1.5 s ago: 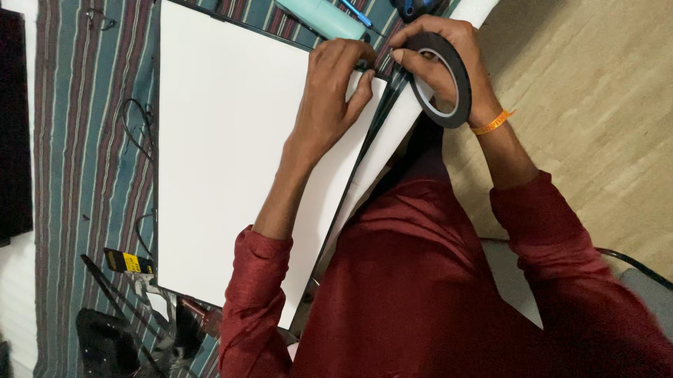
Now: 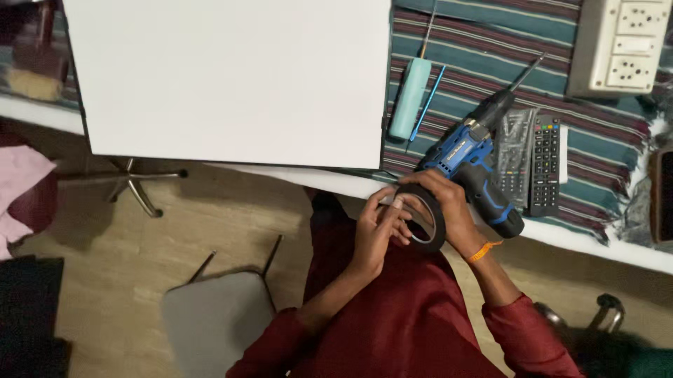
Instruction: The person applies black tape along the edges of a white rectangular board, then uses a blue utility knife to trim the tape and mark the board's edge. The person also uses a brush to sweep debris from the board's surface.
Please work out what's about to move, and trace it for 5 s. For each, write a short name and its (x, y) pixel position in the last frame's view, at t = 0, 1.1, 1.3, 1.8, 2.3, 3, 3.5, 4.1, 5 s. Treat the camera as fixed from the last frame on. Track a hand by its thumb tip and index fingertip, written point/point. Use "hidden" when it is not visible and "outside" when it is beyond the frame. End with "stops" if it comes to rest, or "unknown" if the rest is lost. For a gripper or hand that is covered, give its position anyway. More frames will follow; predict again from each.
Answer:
black tape roll: (416, 218) (415, 214) (412, 215) (402, 216) (402, 216) (411, 208) (415, 220) (521, 173) (502, 35)
blue craft knife: (426, 105) (426, 105) (431, 100) (410, 136) (419, 143) (415, 123) (421, 156) (520, 176) (509, 56)
left hand: (397, 203)/(396, 191) (391, 191)/(401, 187) (391, 191)/(400, 188) (394, 187)/(398, 189) (393, 187)/(400, 185) (398, 185)/(402, 185) (400, 214)/(409, 201) (472, 154)/(479, 130) (423, 180)/(438, 182)
right hand: (405, 197)/(405, 179) (412, 147)/(399, 145) (405, 150)/(402, 144) (393, 175)/(387, 164) (401, 178)/(392, 166) (403, 166)/(393, 164) (404, 171)/(403, 150) (486, 197)/(502, 158) (482, 70)/(506, 56)

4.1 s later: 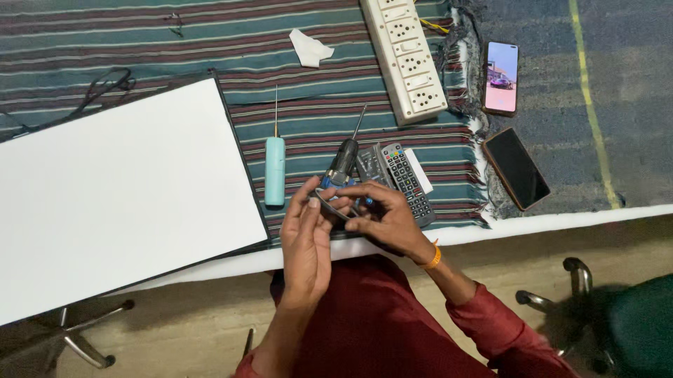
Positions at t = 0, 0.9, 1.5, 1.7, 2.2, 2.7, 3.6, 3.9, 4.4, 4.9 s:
black tape roll: (336, 208) (224, 148) (104, 300) stops
blue craft knife: (363, 203) (326, 116) (257, 142) (260, 151) (259, 163) (192, 200) (17, 290) (16, 292) (50, 284) (106, 274)
white rectangular board: (116, 194) (116, 194) (133, 188) (149, 182) (140, 192) stops
left hand: (314, 200)/(317, 178) (300, 231)/(316, 227) (181, 257)/(183, 250) (174, 256)/(177, 249) (183, 276)/(192, 258) (202, 292)/(209, 278) (93, 286)/(91, 277) (87, 285)/(79, 280) (91, 282)/(79, 276) (82, 282)/(64, 281)
right hand: (344, 229)/(344, 194) (312, 130)/(323, 117) (241, 156)/(246, 152) (243, 165)/(250, 163) (231, 167)/(230, 166) (179, 228)/(171, 213) (17, 308)/(1, 311) (15, 312)/outside (48, 305)/(38, 307) (102, 294)/(95, 293)

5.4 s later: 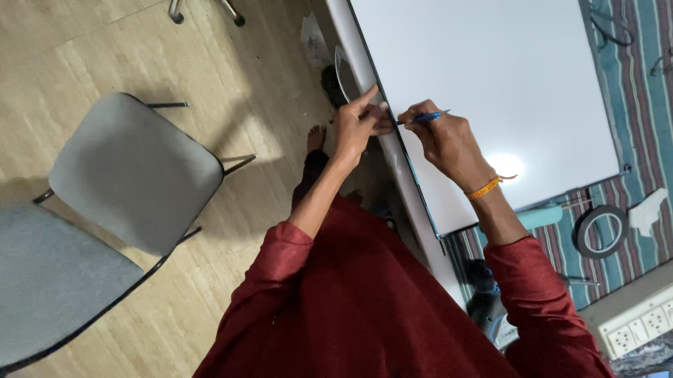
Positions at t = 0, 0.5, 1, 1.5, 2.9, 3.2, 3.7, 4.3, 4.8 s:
blue craft knife: (423, 118) (442, 158) (457, 191) (460, 214) (460, 269) (461, 267) (483, 295) (482, 278) (482, 273)
left hand: (383, 108)/(378, 84) (388, 86)/(378, 63) (388, 67)/(381, 44) (385, 61)/(382, 49) (427, 237)/(433, 234) stops
right hand: (408, 123)/(411, 114) (429, 162)/(429, 157) (442, 192)/(443, 187) (443, 215)/(444, 212) (452, 250)/(461, 257) (449, 247)/(459, 255) (482, 276)/(479, 262) (467, 263)/(467, 259) (462, 258)/(463, 257)

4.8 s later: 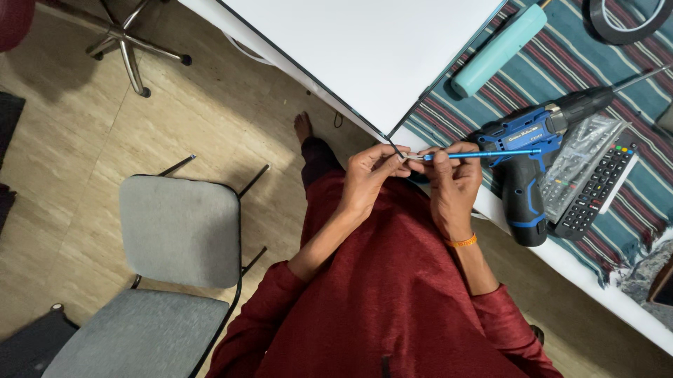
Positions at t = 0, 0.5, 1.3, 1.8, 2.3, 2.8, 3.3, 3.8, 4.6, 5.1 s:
blue craft knife: (475, 154) (473, 154) (466, 150) (475, 145) (437, 174) (433, 168) (433, 145) (435, 142) (437, 162) (441, 148)
left hand: (401, 156)/(408, 150) (400, 156)/(408, 153) (401, 157)/(406, 154) (401, 155)/(406, 150) (401, 155)/(402, 149) (402, 155)/(402, 151) (398, 153)/(407, 146) (374, 150)/(384, 147) (375, 139)/(397, 139) (378, 144)/(395, 143)
right hand: (441, 153)/(446, 150) (441, 153)/(444, 150) (435, 149)/(438, 148) (451, 145)/(450, 144) (407, 164)/(419, 157) (409, 156)/(416, 156) (408, 130)/(415, 130) (405, 131)/(415, 128) (409, 152)/(418, 148) (411, 138)/(424, 133)

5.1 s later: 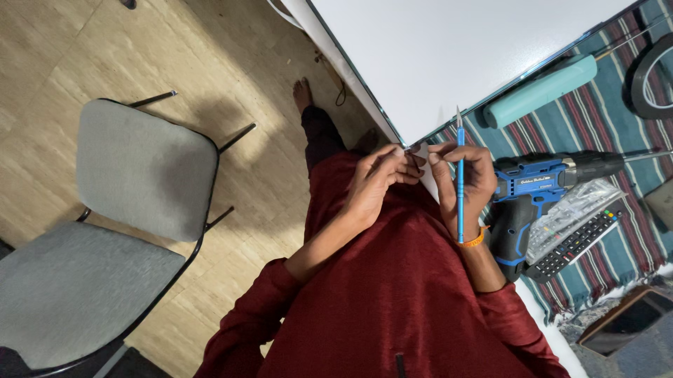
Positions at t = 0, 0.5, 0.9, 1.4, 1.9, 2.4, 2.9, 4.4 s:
blue craft knife: (461, 176) (452, 159) (445, 151) (446, 151) (444, 152) (545, 161) (552, 159) (468, 201)
left hand: (399, 152)/(413, 157) (401, 152)/(395, 137) (388, 133)/(394, 138) (399, 150)/(385, 132) (400, 141)/(400, 137) (394, 152)/(391, 143) (397, 159)/(419, 144) (403, 146)/(403, 136)
right hand: (434, 158)/(449, 157) (431, 135)/(439, 139) (422, 128)/(430, 134) (417, 134)/(425, 135) (414, 137)/(422, 133) (487, 148)/(480, 139) (498, 148)/(491, 143) (446, 166)/(449, 158)

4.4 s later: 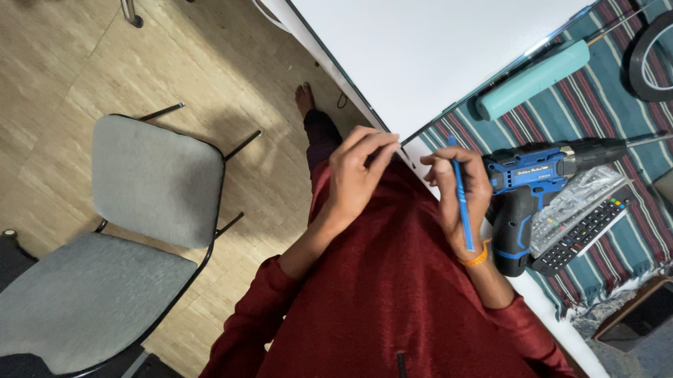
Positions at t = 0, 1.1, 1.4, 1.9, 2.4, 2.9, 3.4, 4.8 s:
blue craft knife: (462, 196) (494, 128) (485, 132) (479, 132) (479, 129) (478, 128) (476, 121) (473, 112)
right hand: (438, 163)/(442, 155) (433, 148)/(436, 137) (430, 154)/(431, 138) (429, 155)/(428, 138) (430, 153)/(429, 136) (430, 150)/(433, 134) (427, 148)/(430, 133) (429, 143)/(433, 133)

